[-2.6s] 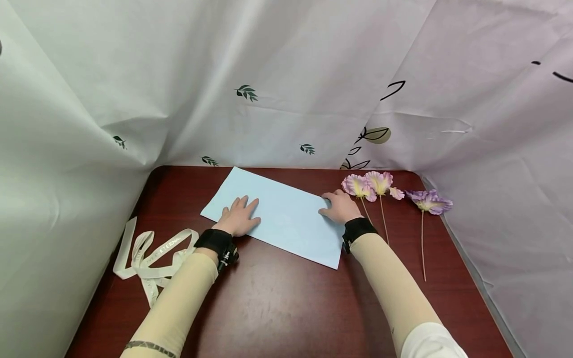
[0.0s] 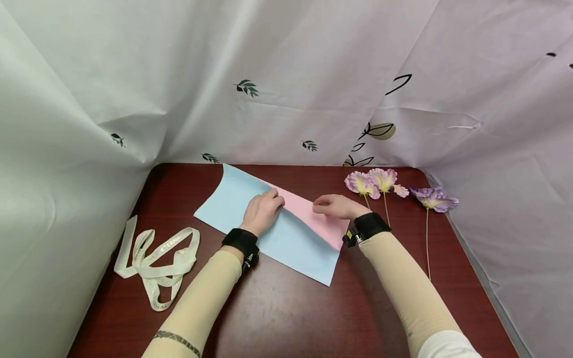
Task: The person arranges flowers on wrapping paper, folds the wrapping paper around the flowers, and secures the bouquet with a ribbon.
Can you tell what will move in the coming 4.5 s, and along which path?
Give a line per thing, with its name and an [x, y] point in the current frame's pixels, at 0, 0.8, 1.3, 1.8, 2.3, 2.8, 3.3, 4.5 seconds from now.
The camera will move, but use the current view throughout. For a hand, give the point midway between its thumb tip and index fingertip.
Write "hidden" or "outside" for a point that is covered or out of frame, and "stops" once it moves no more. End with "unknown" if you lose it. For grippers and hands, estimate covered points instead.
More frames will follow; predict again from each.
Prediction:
left hand: [283, 206] [268, 211] [261, 228] [262, 206] [277, 210] [269, 208] stops
right hand: [314, 209] [320, 210] [330, 214] [331, 215] [342, 209] [352, 208] [346, 198] [312, 213]

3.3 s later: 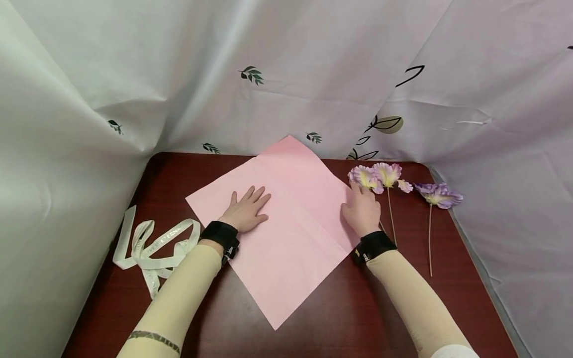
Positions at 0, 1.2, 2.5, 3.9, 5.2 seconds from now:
right hand: [351, 193] [315, 208] [310, 207] [313, 207] [396, 212]

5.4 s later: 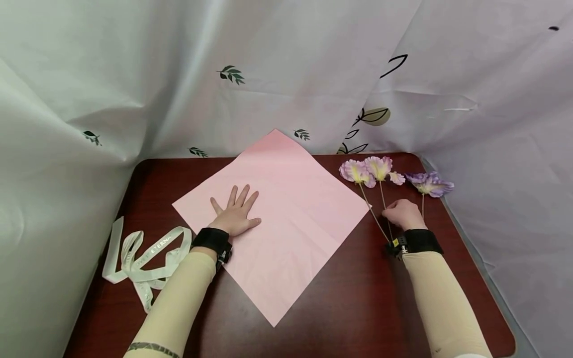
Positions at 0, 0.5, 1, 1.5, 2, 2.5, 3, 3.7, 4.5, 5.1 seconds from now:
pink and yellow flower: [380, 177] [393, 164] [339, 141] [292, 147] [301, 148] [304, 153] [304, 154] [302, 155] [302, 158] [298, 161]
right hand: [391, 215] [396, 202] [336, 186] [297, 185] [302, 185] [303, 191] [301, 192] [295, 193] stops

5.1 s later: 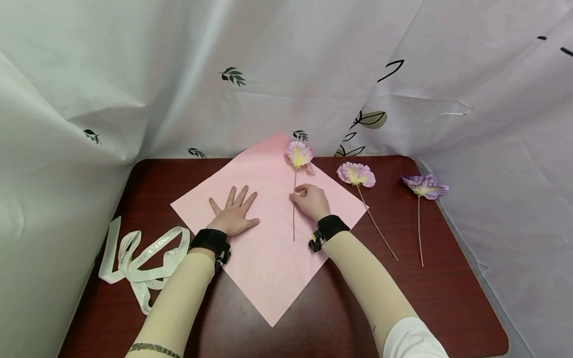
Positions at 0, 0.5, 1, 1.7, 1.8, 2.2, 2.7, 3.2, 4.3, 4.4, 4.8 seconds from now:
pink and yellow flower: [357, 181] [357, 181] [357, 181] [357, 181] [357, 181] [357, 181] [357, 181] [356, 181] [372, 160] [374, 155] [339, 147]
right hand: [294, 193] [317, 188] [368, 202] [381, 226] [381, 226] [381, 225] [381, 226] [380, 229] [375, 210] [371, 207] [333, 203]

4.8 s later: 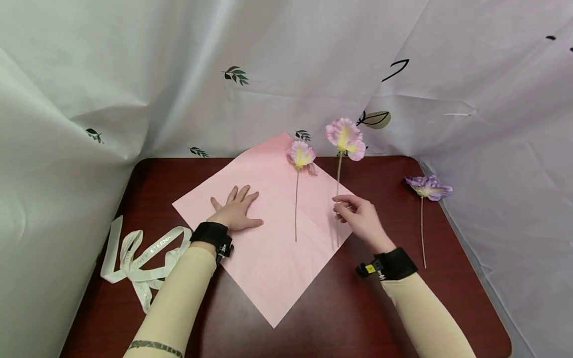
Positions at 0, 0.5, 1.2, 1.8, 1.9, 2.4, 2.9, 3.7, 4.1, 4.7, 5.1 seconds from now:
pink and yellow flower: [343, 147] [293, 152] [282, 152] [281, 159] [280, 160] [278, 160] [279, 162] [276, 166] [276, 167] [272, 169] [272, 169]
right hand: [336, 204] [290, 208] [284, 204] [284, 209] [285, 209] [287, 206] [290, 206] [289, 205] [292, 203] [348, 198] [416, 209]

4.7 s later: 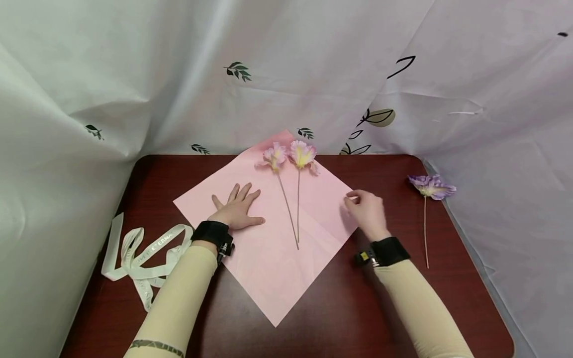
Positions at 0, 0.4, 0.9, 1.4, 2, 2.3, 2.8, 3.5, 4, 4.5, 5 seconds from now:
purple flower: [428, 192] [428, 192] [428, 192] [428, 192] [428, 192] [428, 192] [426, 181] [325, 155] [291, 159] [287, 161] [286, 161]
right hand: [350, 197] [419, 209] [432, 228] [430, 228] [429, 228] [430, 228] [419, 216] [324, 203] [291, 201] [286, 200] [284, 199]

